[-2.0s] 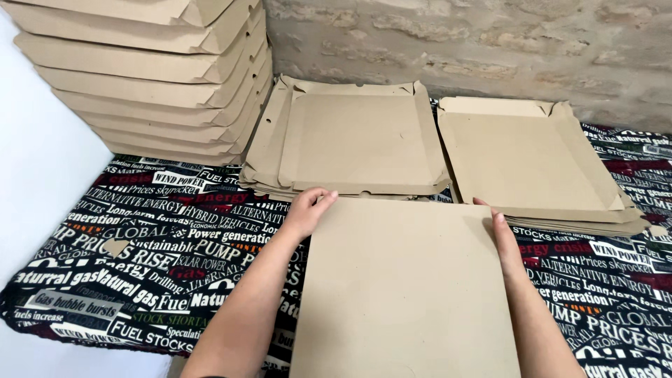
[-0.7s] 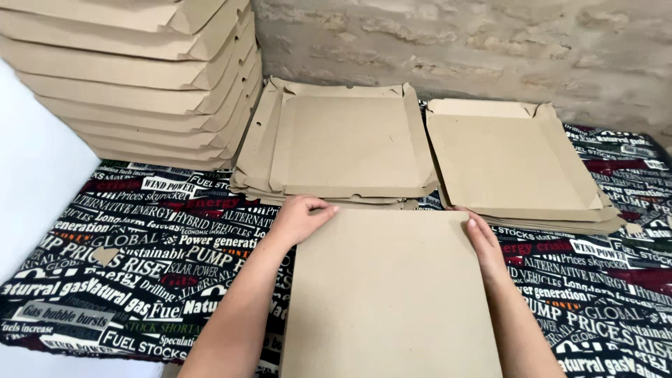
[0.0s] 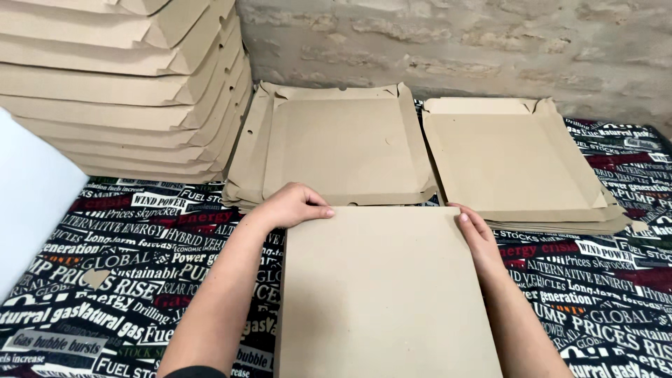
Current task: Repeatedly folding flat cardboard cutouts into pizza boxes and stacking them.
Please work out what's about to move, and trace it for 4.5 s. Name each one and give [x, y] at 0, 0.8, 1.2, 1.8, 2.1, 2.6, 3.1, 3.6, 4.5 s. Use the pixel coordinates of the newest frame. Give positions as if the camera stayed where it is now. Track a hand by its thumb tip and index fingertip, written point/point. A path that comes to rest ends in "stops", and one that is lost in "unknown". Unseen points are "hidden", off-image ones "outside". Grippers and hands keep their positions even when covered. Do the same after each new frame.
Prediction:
closed cardboard pizza box: [382, 297] [384, 294] [384, 294] [380, 293] [380, 296] [377, 291] [381, 291] [374, 296] [374, 320]
left hand: [332, 219]/[333, 216] [324, 204]/[319, 202] [306, 219]/[293, 207] [309, 213]/[299, 202] [307, 211]/[294, 200] [305, 209]/[290, 200] [306, 216]/[296, 207] [302, 219]/[288, 208] [289, 359]/[283, 328]
right hand: [460, 216]/[450, 206] [462, 218]/[460, 210] [461, 223]/[461, 215] [448, 220]/[450, 212] [449, 222]/[449, 214] [449, 223]/[450, 215] [448, 227]/[449, 220] [436, 239]/[447, 225] outside/[475, 341]

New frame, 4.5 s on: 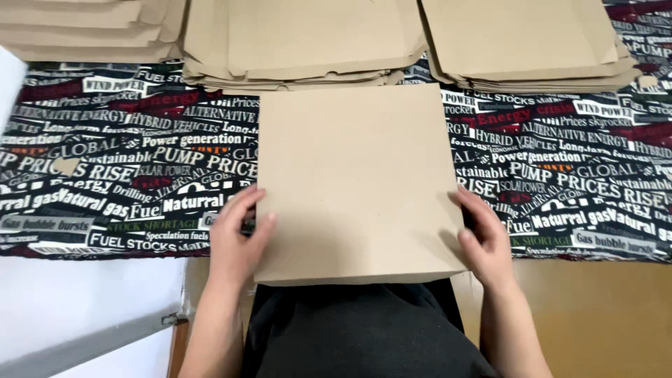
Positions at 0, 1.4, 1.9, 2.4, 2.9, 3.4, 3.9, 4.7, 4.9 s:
closed cardboard pizza box: [355, 178] [352, 169] [351, 109] [321, 61] [49, 157] [51, 146] [48, 141] [55, 138] [55, 139]
left hand: [274, 220]/[265, 193] [255, 244]/[235, 216] [298, 231]/[297, 206] [271, 194]/[259, 174] [54, 233]/[61, 238] [55, 221]/[5, 254] [132, 215]/[38, 225] [154, 215]/[131, 201] [139, 220]/[133, 205]

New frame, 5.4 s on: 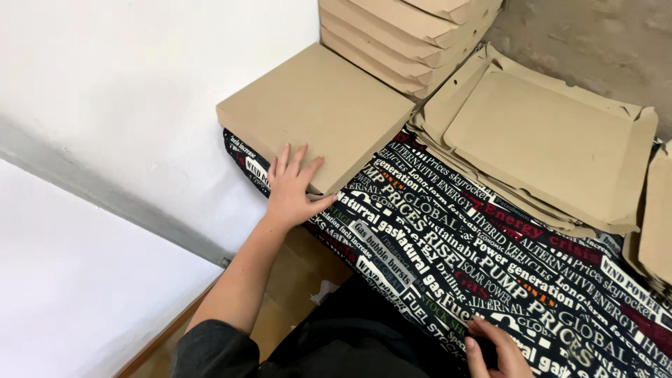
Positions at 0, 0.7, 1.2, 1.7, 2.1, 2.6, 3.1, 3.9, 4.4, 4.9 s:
cardboard box base cutout: [660, 215] [660, 215] [660, 215] outside outside [590, 335] [583, 347] [590, 337] [591, 336] [570, 316]
left hand: [337, 198]/[323, 161] [540, 225]/[544, 201] [547, 229]/[548, 205] [543, 229]/[544, 207] [567, 229]/[575, 215] [479, 203]/[480, 180] [481, 216]/[499, 200] [483, 226]/[481, 214] [485, 222]/[484, 216] [489, 192]/[489, 189]
right hand: [469, 337]/[476, 318] [494, 350]/[489, 328] [671, 291]/outside outside [648, 349]/[648, 339] outside [514, 228]/[535, 197] [505, 201]/[506, 200] [505, 200]/[507, 199] [520, 184]/[516, 181]

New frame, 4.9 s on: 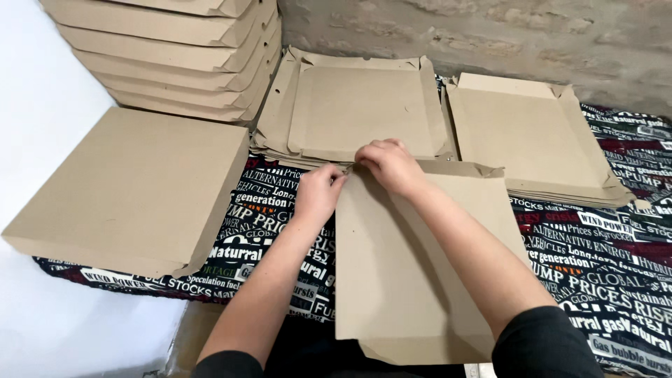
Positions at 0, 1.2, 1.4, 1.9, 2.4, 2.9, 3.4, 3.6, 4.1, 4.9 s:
cardboard box base cutout: [430, 252] [412, 273] [414, 273] [412, 274] [379, 266] [375, 268] [395, 270] [388, 269] [396, 272] [555, 243]
left hand: [344, 178]/[343, 175] [339, 193]/[334, 180] [342, 191]/[339, 181] [334, 190]/[338, 178] [330, 183]/[324, 166] [315, 179]/[300, 160] [290, 373]/[277, 278] [315, 373]/[293, 276] [326, 362]/[315, 304] [390, 244]/[394, 222]
right hand: [362, 160]/[358, 158] [347, 183]/[337, 180] [360, 190]/[351, 164] [500, 203]/[504, 192] [463, 197]/[460, 183] [470, 204]/[477, 182] outside/[504, 324] outside/[487, 313] outside/[480, 331] [667, 329]/outside

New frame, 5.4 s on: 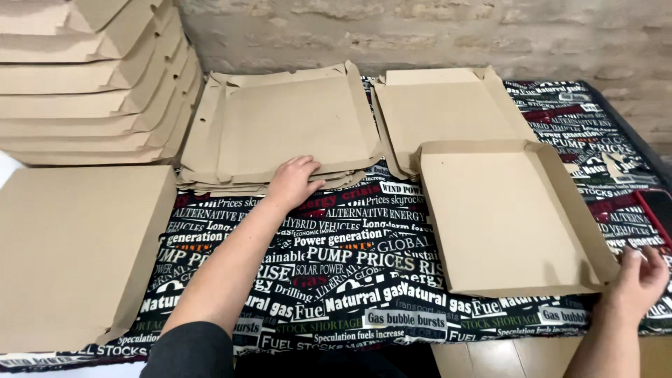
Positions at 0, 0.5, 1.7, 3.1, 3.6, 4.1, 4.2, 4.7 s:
cardboard box base cutout: [509, 217] [507, 221] [509, 224] [476, 219] stops
notched cardboard box lid cutout: [296, 124] [297, 126] [301, 120] [278, 239] [283, 237] [275, 233] [270, 232] [267, 242]
left hand: [325, 183]/[320, 165] [322, 173]/[319, 173] [315, 167]/[319, 166] [325, 345]/[321, 342] [324, 346]/[327, 319] [329, 346]/[328, 307] [329, 351]/[324, 309] [213, 301]/[213, 288]
right hand: [631, 252]/[644, 246] [662, 269]/[654, 262] [657, 272]/[654, 271] [345, 338]/[337, 313] [329, 324]/[331, 321] [322, 343]/[319, 332] [318, 353]/[319, 333] [328, 346]/[326, 341]

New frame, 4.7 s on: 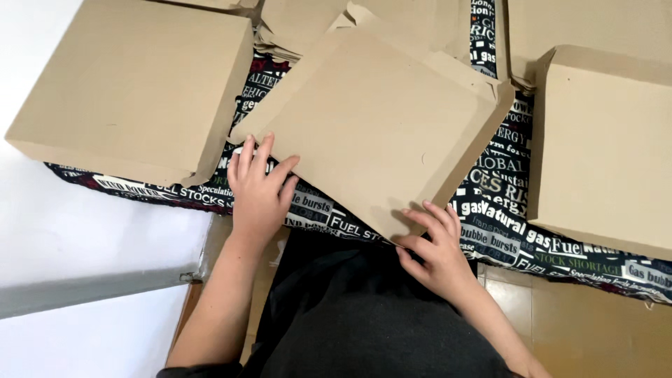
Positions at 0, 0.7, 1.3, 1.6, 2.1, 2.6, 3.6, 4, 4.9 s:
notched cardboard box lid cutout: [373, 124] [395, 149] [395, 151] [395, 151] [400, 147] [409, 157] [395, 153] [394, 156] [412, 154]
left hand: [293, 178]/[296, 165] [383, 272]/[388, 252] [316, 255]/[324, 250] [328, 252]/[332, 247] [329, 257]/[338, 227] [298, 189]/[309, 177] [306, 276]/[308, 225] [305, 242]/[309, 241] [338, 248]/[342, 239]
right hand: [398, 246]/[397, 241] [390, 247]/[387, 235] [385, 242]/[384, 237] [381, 246]/[380, 242] [410, 250]/[419, 231] [434, 266]/[434, 247] [435, 251]/[435, 240] [404, 251]/[395, 239] [368, 250]/[354, 243]

